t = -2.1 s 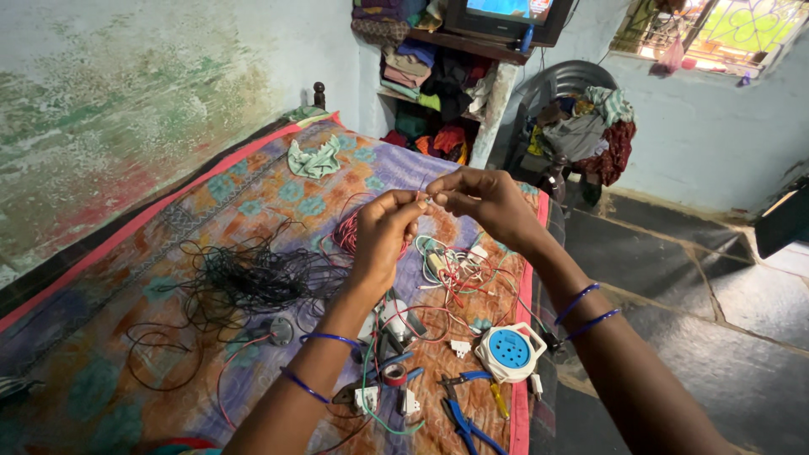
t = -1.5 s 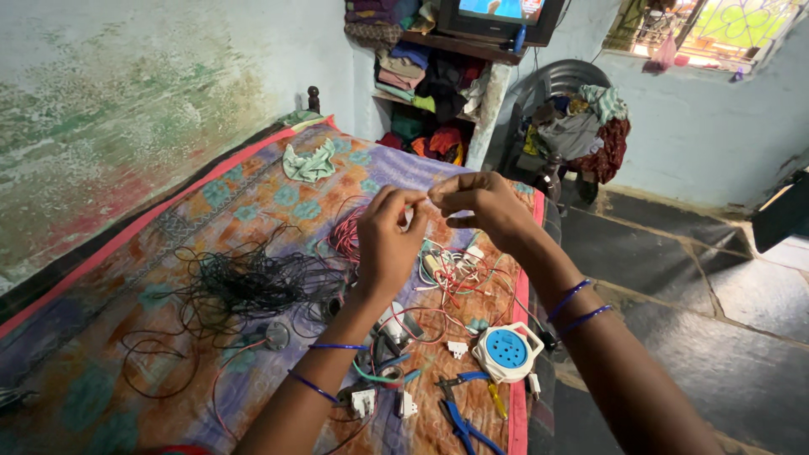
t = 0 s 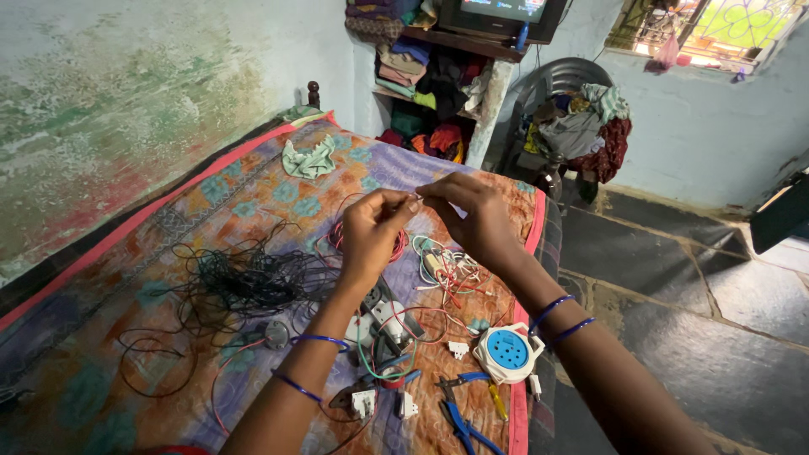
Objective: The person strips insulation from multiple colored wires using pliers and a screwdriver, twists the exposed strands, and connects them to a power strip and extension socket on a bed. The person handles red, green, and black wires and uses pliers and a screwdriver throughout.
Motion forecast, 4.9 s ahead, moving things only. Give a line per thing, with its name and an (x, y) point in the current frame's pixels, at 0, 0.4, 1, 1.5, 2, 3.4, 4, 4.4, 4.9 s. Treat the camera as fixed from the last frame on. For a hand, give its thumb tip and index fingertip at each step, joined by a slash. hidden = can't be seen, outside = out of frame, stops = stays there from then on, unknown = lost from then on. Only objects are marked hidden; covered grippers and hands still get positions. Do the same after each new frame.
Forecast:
thin green wire: (364, 358) (359, 356) (374, 357) (348, 365) (360, 365) (360, 362) (379, 390) (348, 390) (390, 367)
left hand: (414, 205)/(412, 204) (417, 207)/(414, 202) (421, 215)/(422, 210) (418, 207)/(418, 205) (430, 214)/(431, 211) (426, 206)/(426, 202) (425, 211)/(429, 207) (425, 214)/(424, 210) (434, 200)/(434, 189)
right hand: (427, 204)/(422, 191) (433, 204)/(426, 192) (444, 210)/(437, 206) (431, 211)/(428, 197) (456, 201)/(450, 206) (468, 186)/(452, 213) (454, 211)/(447, 204) (442, 219)/(448, 212) (444, 185)/(451, 190)

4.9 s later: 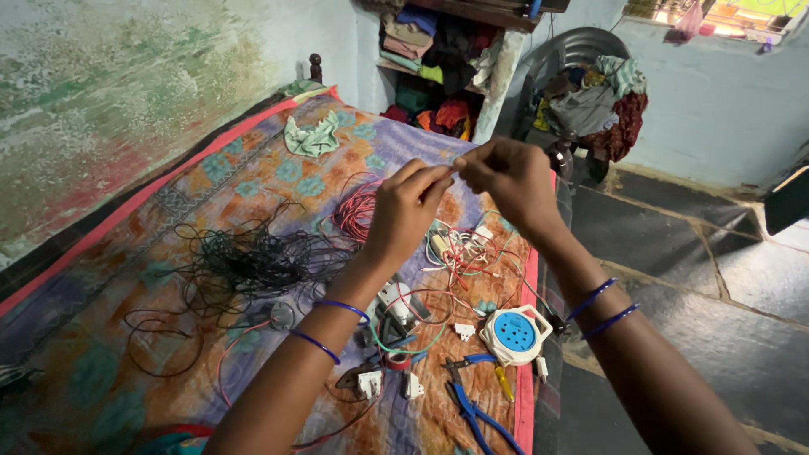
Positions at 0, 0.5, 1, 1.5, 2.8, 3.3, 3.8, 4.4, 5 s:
coiled red and black wire: (356, 212) (376, 199) (373, 192) (378, 198) (372, 215) (368, 218) (364, 214) (395, 203) (387, 185)
thin green wire: (404, 350) (419, 246) (551, 231) (461, 233) (463, 330) stops
left hand: (448, 177)/(449, 165) (410, 242)/(408, 226) (384, 329)/(376, 319) (371, 259)/(367, 260) (433, 94)/(430, 78) outside (231, 236)/(229, 218) (455, 87)/(451, 116) (425, 176)/(417, 156)
right hand: (459, 161)/(466, 167) (686, 40)/(676, 60) (652, 53)/(648, 66) (628, 74)/(624, 83) (488, 30)/(482, 64) (530, 128)/(542, 123) (484, 72)/(477, 90) (459, 98)/(463, 97) (490, 56)/(470, 95)

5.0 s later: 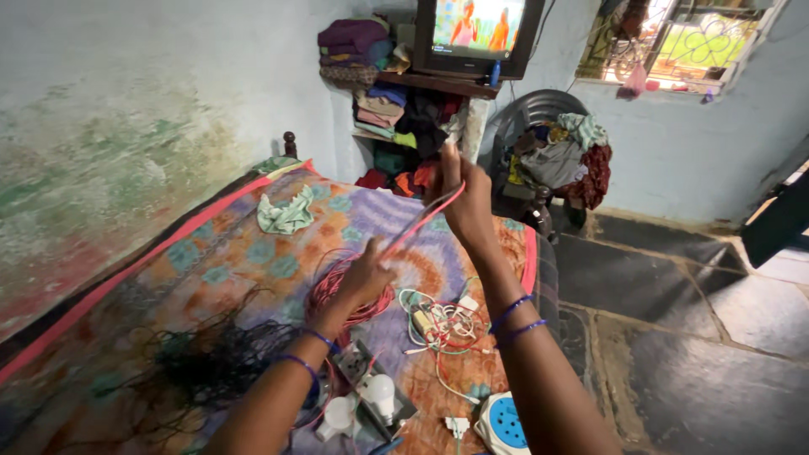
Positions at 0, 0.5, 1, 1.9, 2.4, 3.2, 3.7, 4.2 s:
coiled red and black wire: (351, 288) (358, 294) (350, 300) (364, 332) (353, 327) (390, 339) (384, 336) (378, 328)
left hand: (398, 267)/(387, 244) (368, 182)/(372, 183) (446, 346)/(460, 332) (338, 130)/(342, 141) (486, 365)/(491, 355) (408, 283)/(419, 237) (370, 326)/(363, 310) (289, 251)/(297, 260)
right hand: (449, 148)/(434, 186) (451, 265)/(423, 252) (417, 195)/(415, 205) (505, 162)/(489, 183) (416, 217)/(402, 237) (423, 244)/(411, 229) (414, 253)/(388, 234) (393, 343)/(397, 324)

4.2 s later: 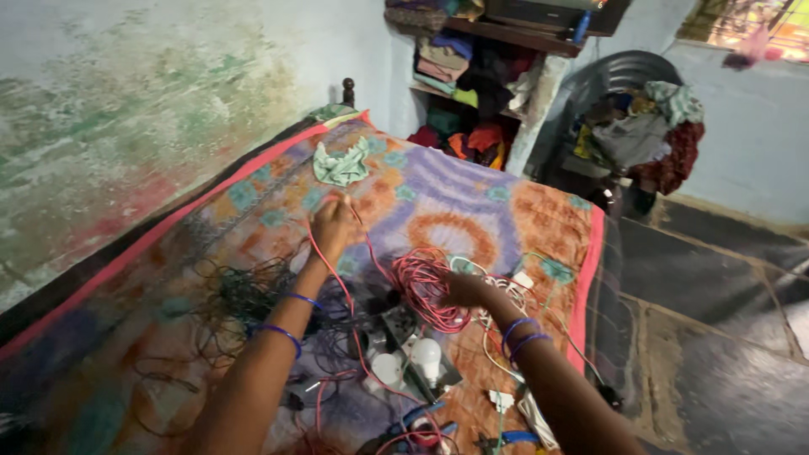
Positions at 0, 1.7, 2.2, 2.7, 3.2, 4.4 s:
coiled red and black wire: (427, 288) (393, 269) (395, 241) (388, 255) (407, 328) (415, 389)
left hand: (349, 200)/(355, 211) outside (2, 17)/(40, 10) outside/(24, 5) (313, 174)/(296, 151) outside
right hand: (439, 305)/(443, 287) (421, 273)/(422, 272) (435, 258)/(442, 253) (392, 226)/(390, 217) (450, 102)/(441, 108) (479, 227)/(480, 239)

